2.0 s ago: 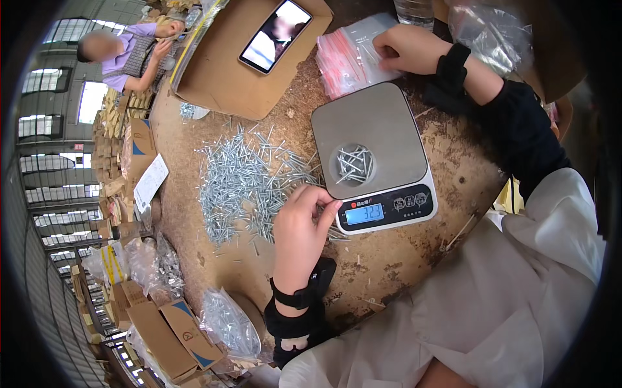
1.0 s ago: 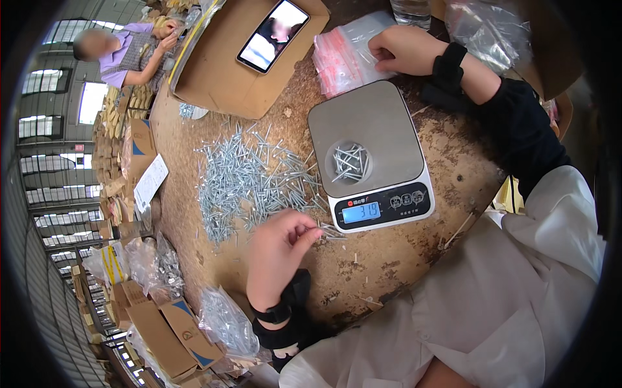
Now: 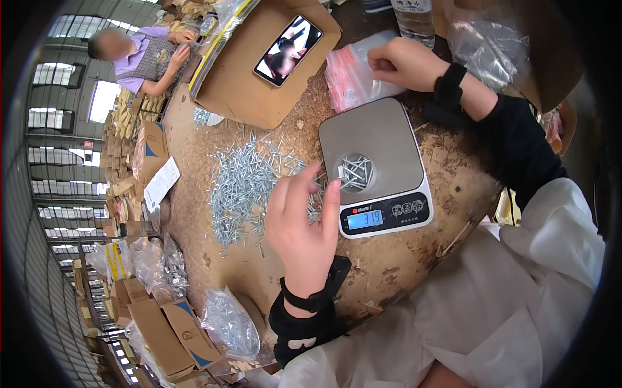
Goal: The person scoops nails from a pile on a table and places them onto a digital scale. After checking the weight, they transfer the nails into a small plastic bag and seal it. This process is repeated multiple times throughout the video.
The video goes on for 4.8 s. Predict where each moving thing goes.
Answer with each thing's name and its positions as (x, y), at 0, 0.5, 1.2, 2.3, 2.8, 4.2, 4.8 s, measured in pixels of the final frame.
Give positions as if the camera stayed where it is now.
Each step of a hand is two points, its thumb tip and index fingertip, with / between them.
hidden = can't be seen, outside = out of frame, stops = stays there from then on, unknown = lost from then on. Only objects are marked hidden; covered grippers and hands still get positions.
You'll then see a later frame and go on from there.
small clear plastic cup: (356, 173) (356, 173) (356, 173) (356, 173) (361, 216) (371, 197) (341, 124)
small clear zip bag: hidden (355, 235) (393, 279) (367, 280) (374, 260) (396, 274) (381, 291)
bunch of silver nails: (356, 173) (356, 173) (356, 173) (356, 173) (364, 215) (396, 274) (384, 293)
left hand: (325, 184)/(316, 167) (357, 265)/(341, 244) (398, 307)/(395, 294) (394, 294)/(382, 255) (399, 267)/(382, 236) (419, 283)/(401, 268) (403, 319)/(401, 256)
right hand: (377, 76)/(385, 68) (378, 232)/(385, 215) (398, 289)/(383, 300) (395, 278)/(368, 271) (387, 233)/(316, 186) (401, 222)/(338, 176) (409, 280)/(396, 276)

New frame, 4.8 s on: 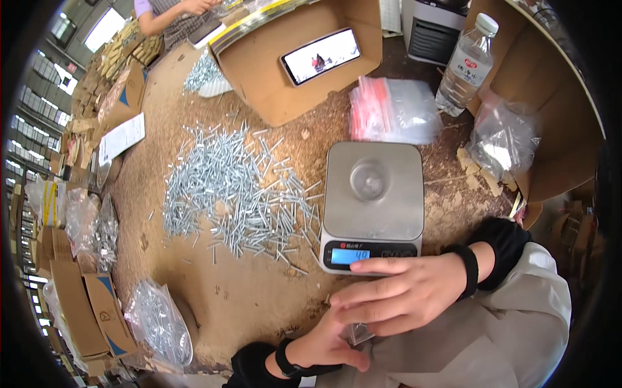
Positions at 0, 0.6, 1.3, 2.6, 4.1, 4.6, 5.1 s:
small clear plastic cup: (369, 180) (369, 180) (369, 180) (369, 180) (360, 164) (352, 196) (360, 204)
small clear zip bag: (358, 332) (364, 304) (357, 317) hidden hidden hidden hidden
bunch of silver nails: (358, 334) (357, 327) (357, 319) hidden hidden hidden hidden
bunch of silver nails: hidden hidden hidden hidden (233, 201) (309, 169) (361, 204)
left hand: (377, 361)/(383, 300) (368, 315)/(366, 310) (337, 327)/(330, 324) (249, 276)/(238, 248) (238, 208)/(232, 199) (320, 180)/(313, 163) (322, 230)/(313, 216)
right hand: (388, 325)/(377, 320) (381, 314)/(385, 302) (387, 315)/(396, 307) (379, 303)/(394, 291) (377, 195)/(353, 145) (369, 213)/(348, 171) (371, 224)/(364, 184)

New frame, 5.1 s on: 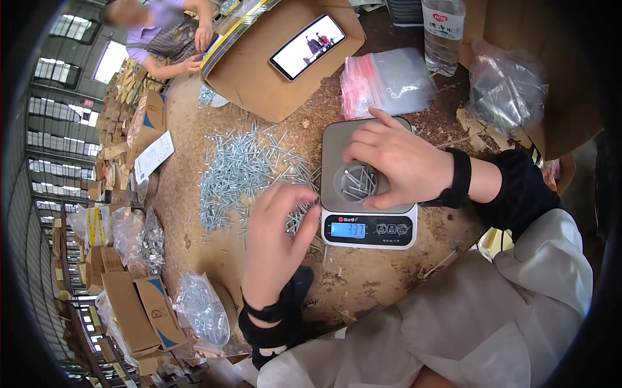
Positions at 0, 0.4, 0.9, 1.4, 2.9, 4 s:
left hand: (319, 211)/(309, 200) (316, 244)/(273, 198) (319, 233)/(316, 191) (283, 209)/(282, 203) (280, 175)/(277, 166) (326, 175)/(323, 174)
right hand: (372, 200)/(357, 162) (365, 190)/(340, 141) (366, 191)/(340, 149) (366, 185)/(350, 150) (382, 114)/(368, 102) (406, 94)/(392, 80)

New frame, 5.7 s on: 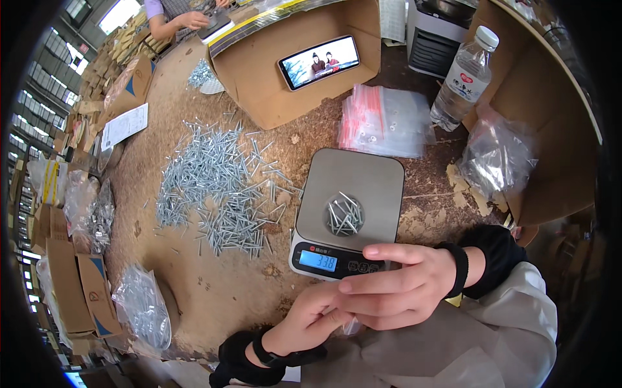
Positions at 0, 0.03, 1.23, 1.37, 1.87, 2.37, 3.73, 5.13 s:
small clear plastic cup: (344, 215) (344, 215) (344, 215) (344, 215) (345, 213) (366, 309) (342, 227) (351, 219)
small clear zip bag: (350, 326) (351, 325) (343, 310) (339, 312) (280, 272) (362, 298) (340, 286) (346, 302)
bunch of silver nails: (344, 214) (344, 214) (344, 214) (344, 214) (344, 215) (350, 308) (338, 285) (345, 303)
left hand: (356, 317)/(356, 305) (355, 314)/(356, 304) (332, 296)/(337, 284) (365, 326)/(366, 279) (317, 271)/(296, 257) (386, 314)/(381, 272) (372, 304)/(355, 275) (375, 306)/(347, 244)
right hand: (363, 311)/(355, 309) (364, 311)/(356, 309) (368, 310)/(369, 312) (368, 315)/(370, 313) (357, 239)/(331, 168) (368, 329)/(332, 279) (365, 291)/(349, 273) (365, 308)/(346, 298)

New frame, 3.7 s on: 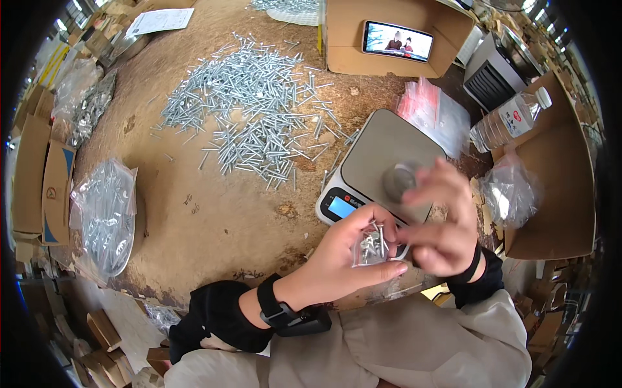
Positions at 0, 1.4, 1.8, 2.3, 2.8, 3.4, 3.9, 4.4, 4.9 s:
small clear zip bag: (371, 246) (376, 265) (372, 272) (405, 266) (410, 253) (395, 249) (381, 241) (398, 248) (392, 253)
bunch of silver nails: (371, 244) (376, 265) (372, 272) (405, 268) (410, 256) (394, 250) (381, 243) (397, 251) (391, 254)
left hand: (398, 274)/(393, 238) (397, 278)/(399, 201) (398, 287)/(391, 176) (337, 201)/(395, 172) (327, 180)/(398, 189) (377, 247)/(379, 242) (357, 236)/(363, 228) (381, 249)/(378, 237) (364, 253)/(366, 249)
right hand: (405, 255)/(398, 230) (395, 275)/(380, 260) (389, 289)/(376, 261) (411, 284)/(420, 267) (412, 273)/(432, 251) (401, 271)/(413, 255) (394, 263)/(401, 247) (401, 265)/(411, 244) (411, 260)/(417, 254)

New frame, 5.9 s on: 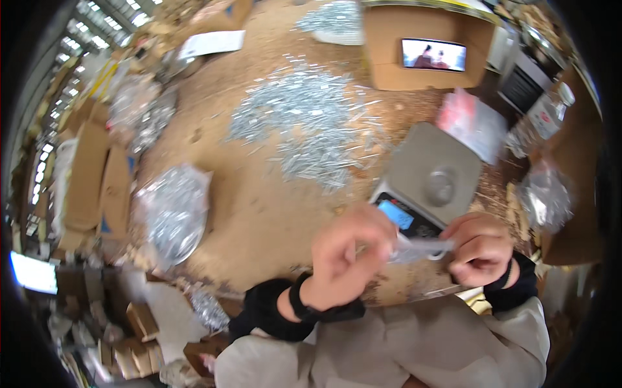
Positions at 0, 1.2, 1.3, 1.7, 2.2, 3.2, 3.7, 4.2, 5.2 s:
small clear plastic cup: (440, 187) (446, 190) (443, 189) (405, 184) (355, 188) (426, 177) stops
bunch of silver nails: hidden hidden hidden (323, 142) (327, 140) (427, 179) stops
left hand: (380, 251)/(379, 244) (340, 166)/(335, 126) (335, 162)/(331, 130) (320, 145)/(320, 133) (336, 140)/(331, 130) (334, 165)/(326, 142) (300, 181)/(293, 161) (297, 175)/(293, 166) (409, 176)/(411, 170)
right hand: (447, 268)/(455, 262) (442, 207)/(452, 139) (441, 206)/(449, 136) (415, 199)/(395, 129) (360, 216)/(345, 169) (428, 202)/(422, 153) (484, 132)/(489, 132) (487, 138)/(490, 131) (495, 123)/(494, 115)

